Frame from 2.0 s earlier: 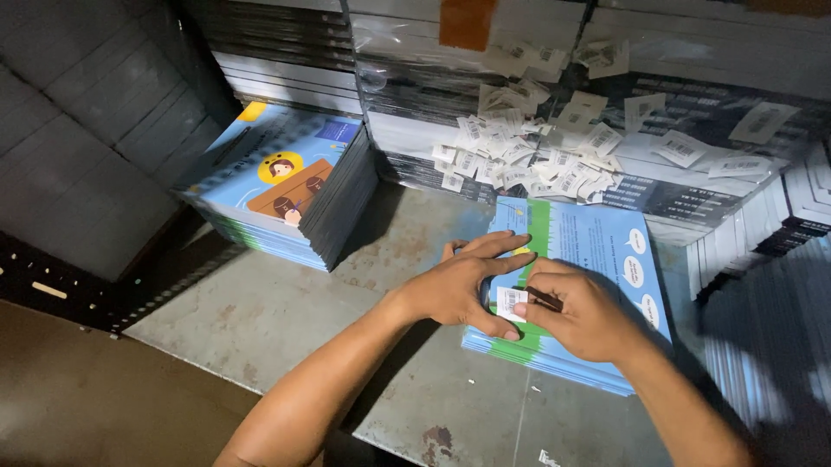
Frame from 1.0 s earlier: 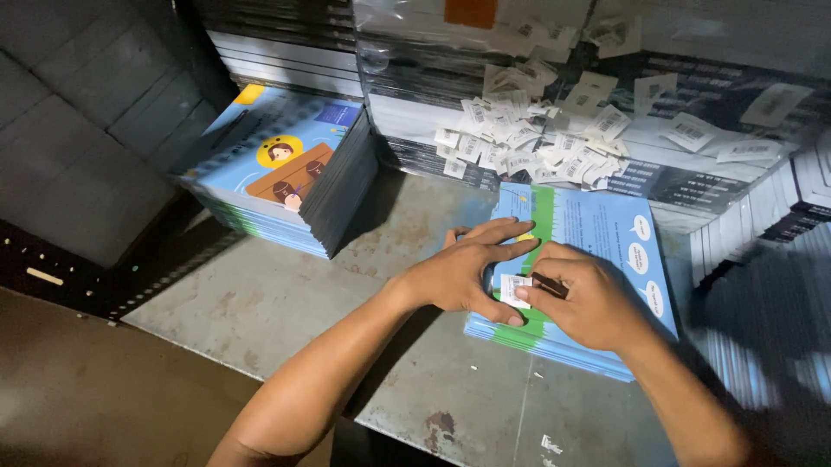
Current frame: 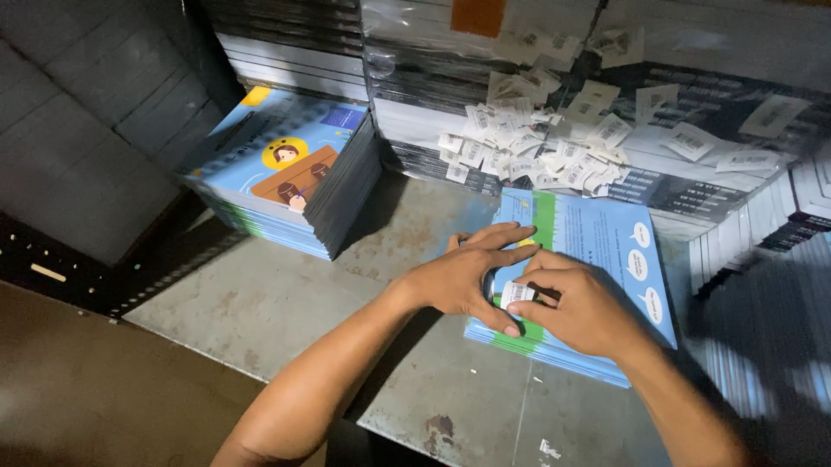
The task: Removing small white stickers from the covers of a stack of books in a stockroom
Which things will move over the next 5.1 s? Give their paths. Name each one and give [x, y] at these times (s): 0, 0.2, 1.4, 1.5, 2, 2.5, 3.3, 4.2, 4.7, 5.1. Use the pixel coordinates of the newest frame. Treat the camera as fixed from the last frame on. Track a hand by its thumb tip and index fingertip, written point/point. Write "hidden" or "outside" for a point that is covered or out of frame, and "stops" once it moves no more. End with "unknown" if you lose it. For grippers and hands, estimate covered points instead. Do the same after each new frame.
white barcode sticker: [518, 294] [520, 293] [533, 280] [532, 276] [505, 209] [481, 131] hidden hidden hidden hidden
blue book with green stripe: [576, 275] [576, 275] [576, 275] [576, 275] [576, 275] [576, 275] [533, 283] [556, 203] [423, 200] [381, 222]
thin dark scraper blade: [547, 293] [548, 292] [562, 280] [559, 277] [572, 269] [565, 264] hidden [697, 235] [592, 283] [602, 267]
left hand: [516, 341]/[539, 249] [516, 341]/[539, 248] [516, 343]/[537, 250] [516, 342]/[536, 248] [497, 217]/[487, 228] [488, 137]/[463, 170] [494, 233]/[469, 231] [468, 192]/[451, 144] [357, 237]/[352, 205] [305, 217]/[302, 165]
right hand: [514, 307]/[512, 295] [520, 305]/[520, 305] [533, 289]/[532, 287] [534, 283]/[530, 279] [544, 266]/[546, 233] [545, 271]/[540, 239] [594, 243]/[616, 195] [647, 220]/[657, 170] [561, 265]/[530, 237] [558, 253]/[537, 243]

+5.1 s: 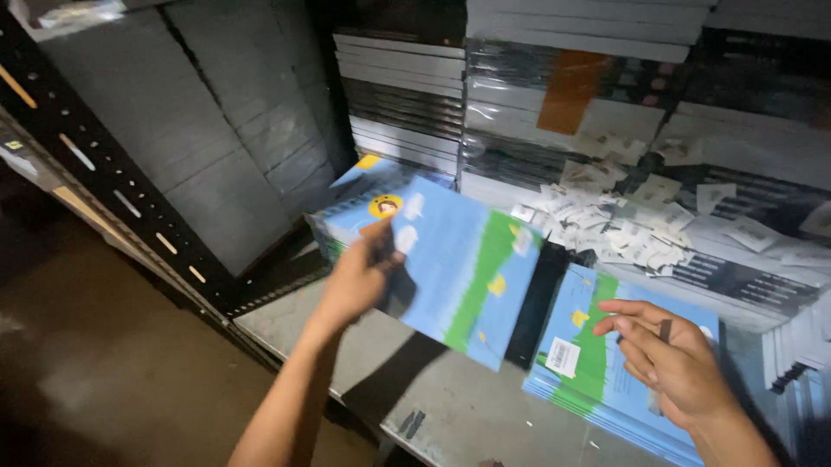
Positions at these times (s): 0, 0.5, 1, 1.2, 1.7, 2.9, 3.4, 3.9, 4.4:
blue book with green stripe: [461, 270] [489, 303] [483, 300] [481, 288] [484, 281] stops
thin dark scraper blade: [663, 340] [651, 347] [613, 342] hidden hidden hidden hidden hidden hidden
left hand: [400, 258]/[403, 217] [436, 290]/[435, 262] [498, 363]/[513, 325] [496, 342]/[511, 311] [571, 392]/[587, 313] [589, 395]/[584, 315] stops
right hand: [619, 321]/[598, 309] [607, 329]/[588, 321] [624, 344]/[615, 373] [606, 339]/[593, 338] [592, 343]/[588, 352] [597, 344]/[598, 356] [595, 342]/[593, 352] [593, 340]/[598, 342] [588, 343]/[591, 354]

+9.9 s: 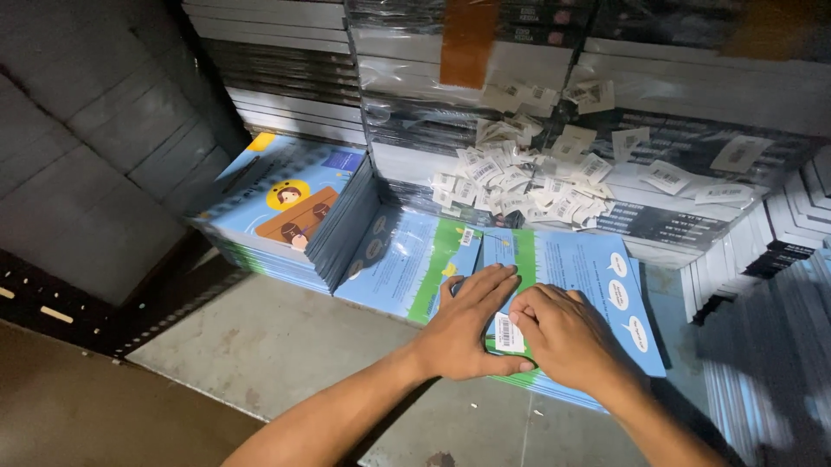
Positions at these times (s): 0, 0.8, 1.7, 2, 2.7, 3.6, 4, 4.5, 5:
left hand: [527, 370]/[517, 278] [504, 372]/[512, 272] [506, 367]/[506, 266] stops
right hand: [521, 314]/[522, 323] [526, 311]/[516, 312] [510, 304]/[500, 314] [508, 307]/[504, 317] [525, 293]/[530, 286] [506, 318]/[504, 313] [506, 319]/[499, 295] [509, 319]/[515, 327] [510, 322]/[515, 328]

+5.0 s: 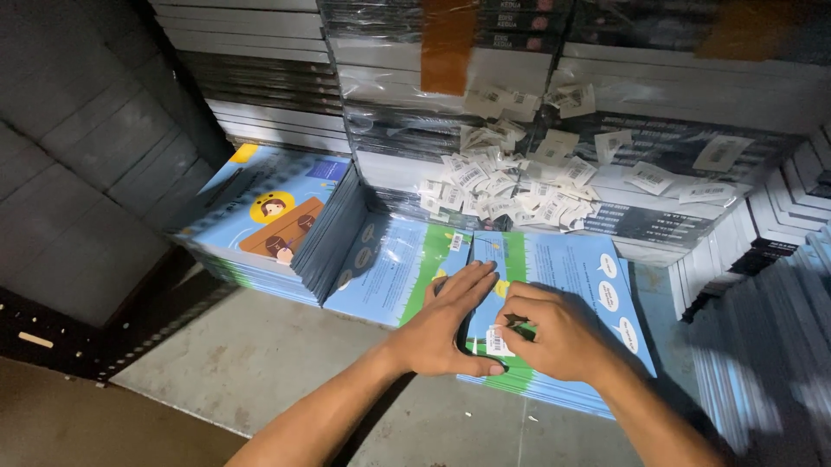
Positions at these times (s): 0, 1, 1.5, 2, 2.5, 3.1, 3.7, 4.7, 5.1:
right hand: [501, 328]/[506, 334] [507, 331]/[511, 335] [506, 339]/[502, 326] [506, 337]/[501, 314] [507, 334]/[515, 335] [507, 337]/[512, 333] [505, 341]/[517, 335] [508, 342]/[513, 339] [505, 341]/[498, 320]

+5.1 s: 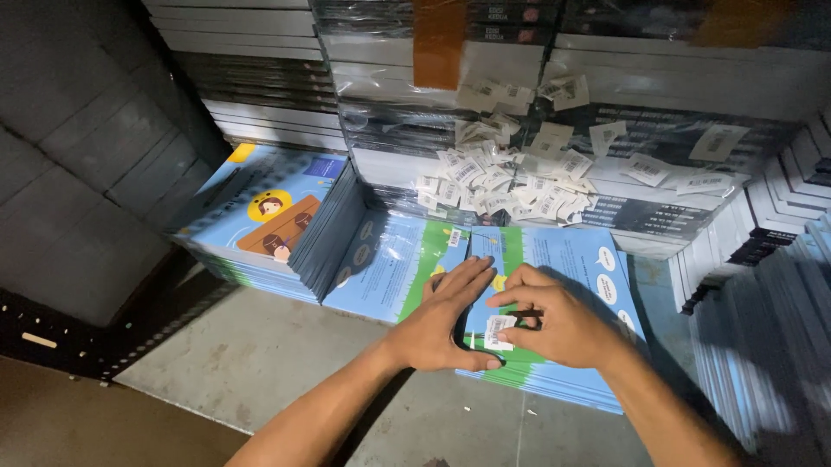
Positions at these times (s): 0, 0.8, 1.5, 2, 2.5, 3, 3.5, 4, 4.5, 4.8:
right hand: [503, 335]/[496, 314] [502, 336]/[512, 330] [504, 332]/[513, 333] [497, 334]/[503, 337] [498, 332]/[503, 335] [498, 329]/[500, 333] [500, 333]/[502, 336] [501, 331]/[502, 333] stops

